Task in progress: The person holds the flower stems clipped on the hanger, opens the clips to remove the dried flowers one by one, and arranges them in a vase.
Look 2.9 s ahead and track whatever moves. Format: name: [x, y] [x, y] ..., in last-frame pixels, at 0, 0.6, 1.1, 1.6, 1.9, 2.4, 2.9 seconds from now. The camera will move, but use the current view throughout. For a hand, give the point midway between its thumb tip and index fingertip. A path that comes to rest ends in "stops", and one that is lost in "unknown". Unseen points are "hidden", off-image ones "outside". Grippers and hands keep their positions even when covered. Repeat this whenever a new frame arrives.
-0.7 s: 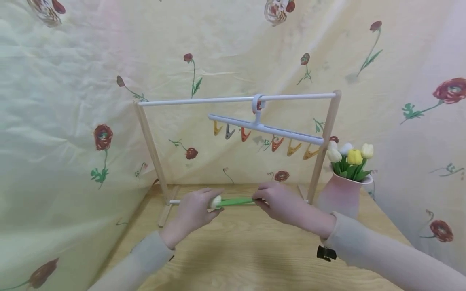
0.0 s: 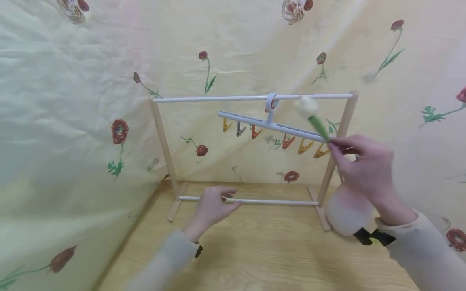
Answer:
white tulip with green stem: [321, 129] [380, 115] [382, 132] [399, 130] [392, 137] [384, 154] [377, 173]
left hand: [249, 197] [279, 197] [304, 197] [332, 200] [343, 192] [349, 184] unknown
right hand: [338, 145] [388, 127] [390, 145] [399, 148] [395, 156] [386, 170] unknown

